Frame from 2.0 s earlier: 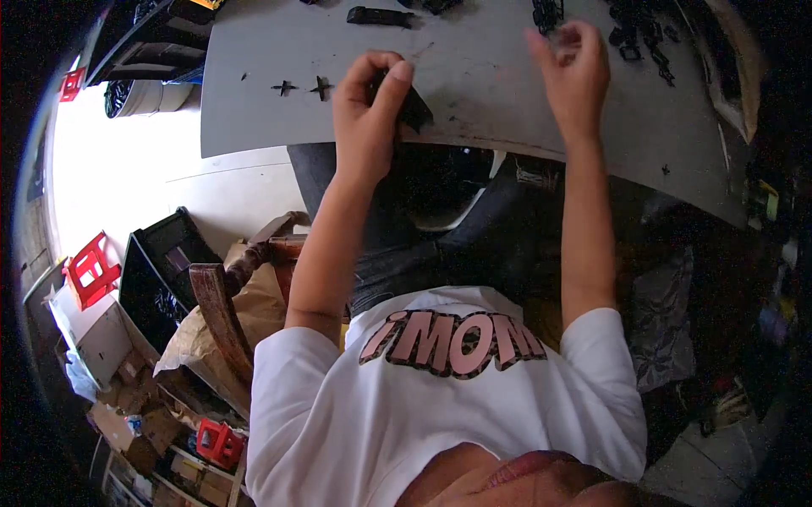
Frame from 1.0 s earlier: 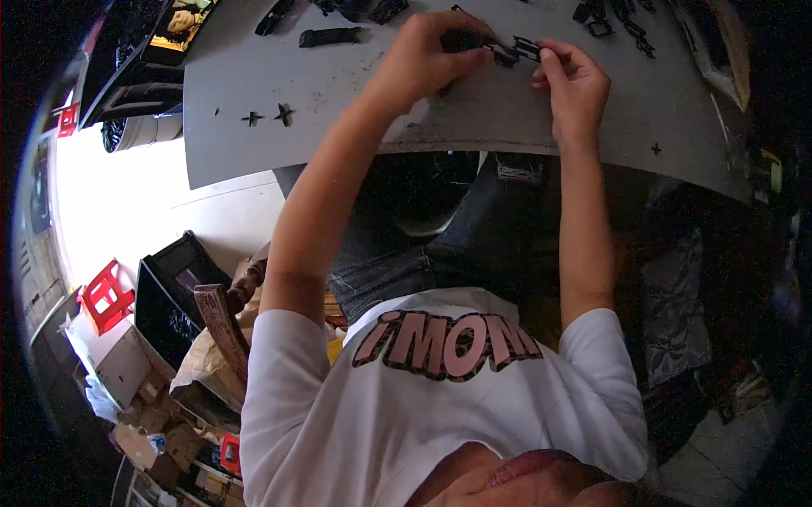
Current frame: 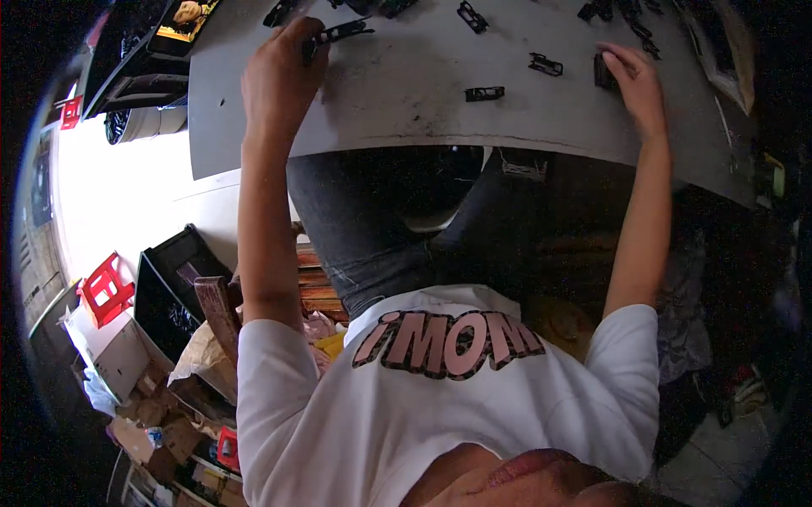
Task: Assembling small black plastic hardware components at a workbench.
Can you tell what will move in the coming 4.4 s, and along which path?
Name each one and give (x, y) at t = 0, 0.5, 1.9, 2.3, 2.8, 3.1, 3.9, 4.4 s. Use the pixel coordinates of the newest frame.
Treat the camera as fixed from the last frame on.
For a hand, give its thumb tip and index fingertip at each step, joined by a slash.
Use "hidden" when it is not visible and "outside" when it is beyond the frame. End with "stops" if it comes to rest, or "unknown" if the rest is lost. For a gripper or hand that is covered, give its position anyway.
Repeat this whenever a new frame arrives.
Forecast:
black slotted plastic clip: (483, 93) (483, 93) (483, 93) (494, 96) (523, 72) (500, 81) (541, 50) (541, 54)
long black plastic lever: (336, 33) (432, 122) (424, 178) hidden hidden hidden hidden hidden
black plastic cover: (605, 70) (562, 64) hidden hidden hidden hidden hidden hidden
black slotted plastic clip: (472, 16) (472, 16) (472, 16) (472, 16) (472, 16) (472, 16) (472, 16) (482, 1)
black slotted plastic clip: hidden hidden hidden hidden (443, 22) (471, 80) (504, 75) (504, 75)
left hand: (322, 45)/(319, 30) (424, 135)/(424, 107) (434, 187)/(437, 163) (388, 27)/(389, 6) (430, 36)/(425, 9) (467, 101)/(473, 62) (447, 47)/(452, 34) (469, 7)/outside
right hand: (602, 57)/(598, 45) (547, 69)/(552, 42) (485, 144)/(494, 127) (490, 103)/(501, 92) (489, 55)/(495, 36) (498, 73)/(488, 60) (555, 40)/(551, 35) outside

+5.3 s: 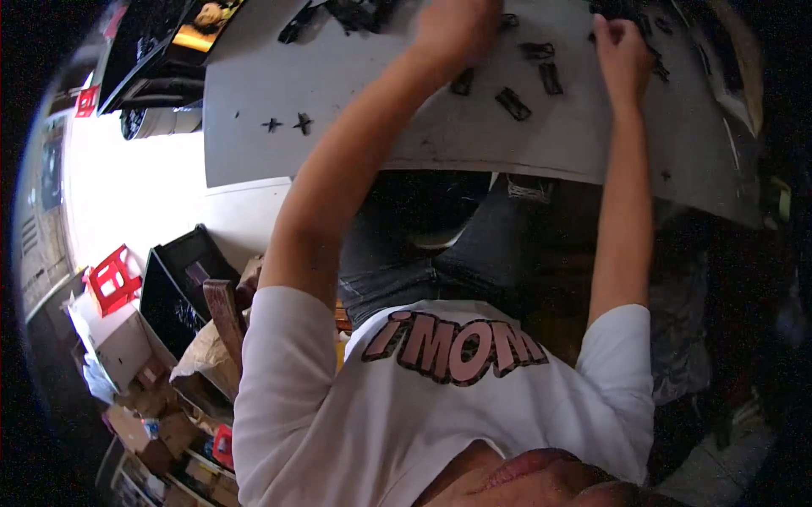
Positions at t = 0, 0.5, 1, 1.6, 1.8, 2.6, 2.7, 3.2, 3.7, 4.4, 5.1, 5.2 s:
black slotted plastic clip: (549, 79) (549, 79) (549, 79) (553, 80) (504, 129) hidden hidden hidden hidden hidden hidden hidden
black slotted plastic clip: (513, 104) (513, 104) (513, 104) (513, 104) (513, 104) (513, 104) (513, 104) (513, 104) (513, 104) (512, 102) (453, 141) (467, 149)
long black plastic lever: hidden hidden (389, 49) (451, 136) (457, 130) (468, 130) (469, 129) hidden hidden hidden hidden hidden
black plastic cover: hidden (595, 50) (604, 52) (558, 82) (511, 123) (492, 140) (491, 138) hidden hidden hidden hidden hidden
long black plastic lever: hidden hidden (402, 33) (402, 37) (402, 37) (402, 37) (402, 37) (402, 36) (400, 117) (433, 142) (425, 136) (442, 143)
black plastic cover: hidden hidden hidden hidden hidden hidden hidden (615, 46) (567, 114) (524, 106) (464, 137) (476, 148)
left hand: (484, 13)/(478, 13) outside (389, 61)/(391, 26) (447, 148)/(455, 113) (451, 148)/(462, 115) (466, 138)/(481, 107) (458, 129)/(473, 103) (390, 56)/(412, 33) (409, 112)/(411, 84) (436, 148)/(442, 123) (437, 136)/(441, 110) (443, 143)/(452, 114)
right hand: (590, 21)/(600, 23) (601, 52)/(604, 45) (595, 52)/(610, 41) (547, 80)/(561, 67) (510, 130)/(508, 102) (488, 159)/(497, 145) (494, 147)/(498, 129) (613, 37)/(616, 25) (585, 94)/(600, 84) (510, 104)/(527, 88) (453, 147)/(466, 128) (459, 164)/(470, 151)

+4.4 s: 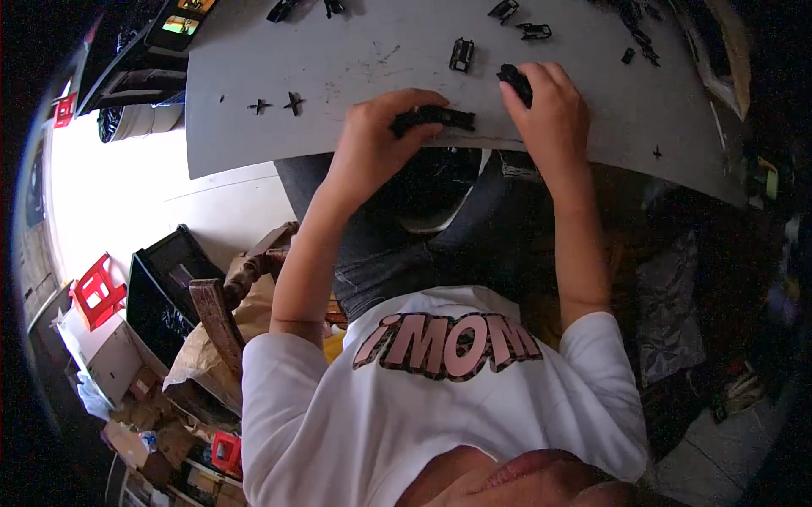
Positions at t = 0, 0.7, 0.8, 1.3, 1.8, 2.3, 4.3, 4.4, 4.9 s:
black slotted plastic clip: (511, 80) (455, 117) (470, 124) hidden hidden hidden hidden hidden hidden
long black plastic lever: (431, 119) (423, 113) (441, 120) (333, 97) hidden hidden hidden hidden hidden
black plastic cover: (519, 86) (460, 116) (473, 127) hidden hidden hidden hidden hidden hidden
long black plastic lever: (334, 6) (334, 6) (334, 6) (334, 6) (334, 1) (361, 77) hidden hidden hidden
black plastic cover: hidden hidden hidden (639, 30) (600, 49) (491, 61) hidden hidden hidden
black slotted plastic clip: hidden hidden hidden hidden (579, 51) (578, 54) (581, 72) (546, 83) (525, 87)
flat black plastic strip: hidden hidden hidden hidden (557, 73) (557, 73) (557, 73) (525, 93) (496, 101)
left hand: (433, 127)/(439, 100) (435, 114)/(438, 87) (443, 120)/(451, 91) (351, 63)/(351, 66) (322, 5)/outside (361, 82)/(359, 61) (441, 139)/(449, 122) (459, 133)/(468, 118) (448, 7)/outside
right hand: (507, 83)/(523, 68) (451, 125)/(464, 106) (456, 142)/(468, 130) (642, 45)/(645, 28) (575, 53)/(584, 32) (474, 65)/(503, 67) (565, 74)/(577, 57) (540, 84)/(552, 69) (624, 26)/(625, 13)

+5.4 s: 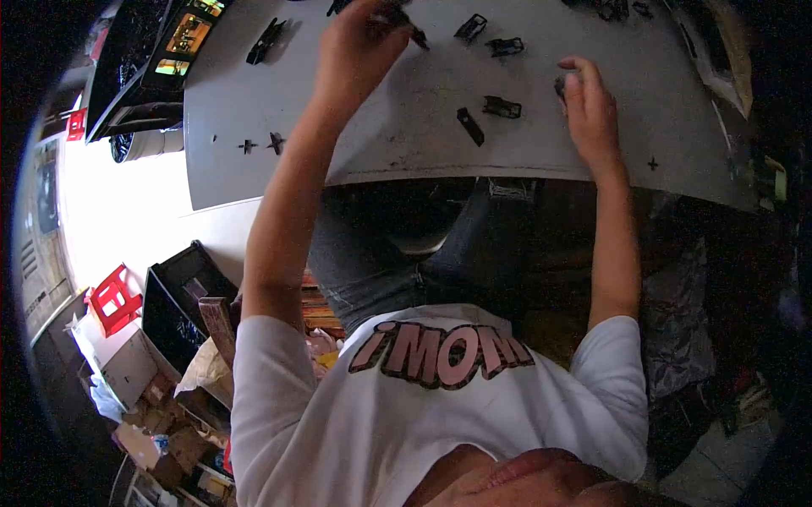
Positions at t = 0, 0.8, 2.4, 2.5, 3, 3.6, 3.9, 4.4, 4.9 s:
long black plastic lever: (400, 22) (427, 131) hidden hidden hidden hidden hidden hidden hidden
black plastic cover: (562, 89) (517, 106) hidden hidden hidden hidden hidden hidden hidden
long black plastic lever: hidden hidden outside outside (396, 63) (412, 135) (411, 137) (409, 128) (406, 120)
black plastic cover: hidden hidden hidden hidden hidden (582, 90) (571, 73) (525, 50) (435, 123)
black plastic cover: hidden hidden hidden hidden hidden (551, 87) (540, 105) stops
left hand: (403, 32)/outside (421, 141)/(426, 113) outside outside (379, 59)/(382, 52) (411, 118)/(407, 119) (411, 122)/(408, 121) (405, 117)/(407, 115) (409, 116)/(408, 94)
right hand: (571, 72)/(565, 59) (508, 112)/(511, 87) (561, 24)/outside (561, 27)/outside (577, 29)/(582, 13) (560, 83)/(570, 66) (561, 77)/(570, 55) (515, 56)/(506, 33) (430, 129)/(420, 103)

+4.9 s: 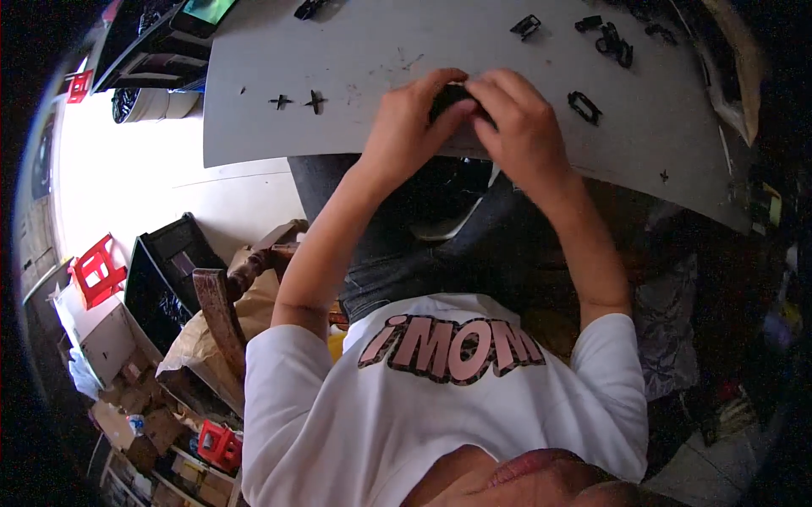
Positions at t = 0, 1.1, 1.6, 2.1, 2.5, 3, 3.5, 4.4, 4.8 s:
black slotted plastic clip: (525, 27) (525, 27) (525, 27) (521, 30) (485, 71) (492, 111) hidden hidden hidden
black plastic cover: (584, 108) (568, 89) (561, 62) (530, 27) (494, 70) (501, 116) hidden hidden hidden
long black plastic lever: hidden hidden (411, 28) (415, 78) (444, 68) (463, 98) hidden hidden hidden
left hand: (456, 96)/(456, 75) outside (430, 19)/outside (418, 63)/(429, 51) (451, 66)/(438, 52) (469, 105)/(465, 79) (420, 146)/(428, 106) (402, 58)/(415, 20) (389, 69)/(402, 28)
right hand: (472, 112)/(468, 85) (576, 83)/(579, 83) (565, 72)/(565, 48) (541, 29)/(522, 10) (497, 79)/(491, 53) (489, 112)/(485, 79) (471, 190)/(473, 165) (648, 30)/(656, 25) outside

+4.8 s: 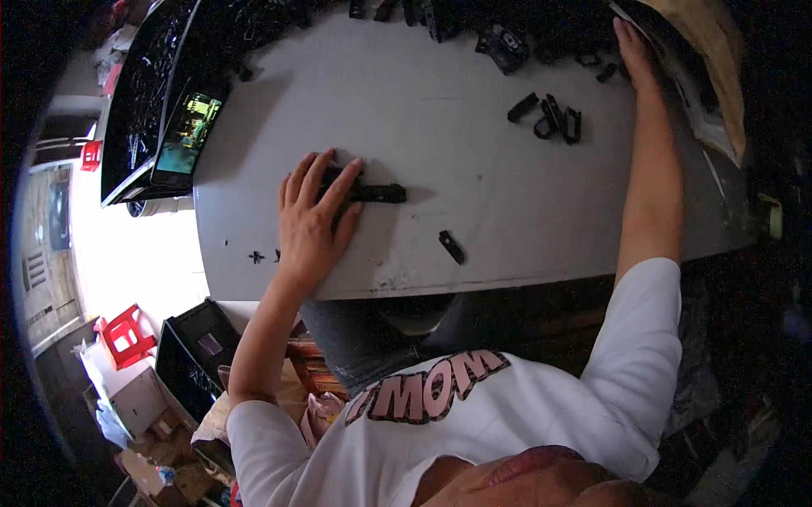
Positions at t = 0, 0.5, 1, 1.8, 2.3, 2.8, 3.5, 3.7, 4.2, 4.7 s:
bunch of black plastic parts: (571, 44) (550, 72) (466, 131) (406, 155) stops
black plastic cover: hidden hidden hidden hidden hidden hidden (528, 125) (543, 132) (556, 177) (501, 216)
long black plastic lever: hidden hidden hidden hidden hidden (375, 167) (370, 166) (372, 176) (377, 199) (391, 252)
left hand: (350, 204)/(353, 163) (395, 229)/(407, 186) (496, 231)/(515, 193) (473, 216)/(483, 192) (471, 235)/(477, 214) (483, 227)/(486, 206) (381, 211)/(376, 198) (388, 169)/(377, 154) (379, 224)/(366, 192) (384, 272)/(382, 251)
right hand: (612, 23)/(621, 19) (588, 45)/(587, 30) (585, 99)/(567, 82) (569, 128)/(578, 107) (516, 191)/(524, 169) (552, 148)/(566, 135) (546, 140)/(541, 119) (550, 135)/(537, 112) (558, 172)/(567, 151) (497, 223)/(501, 200)

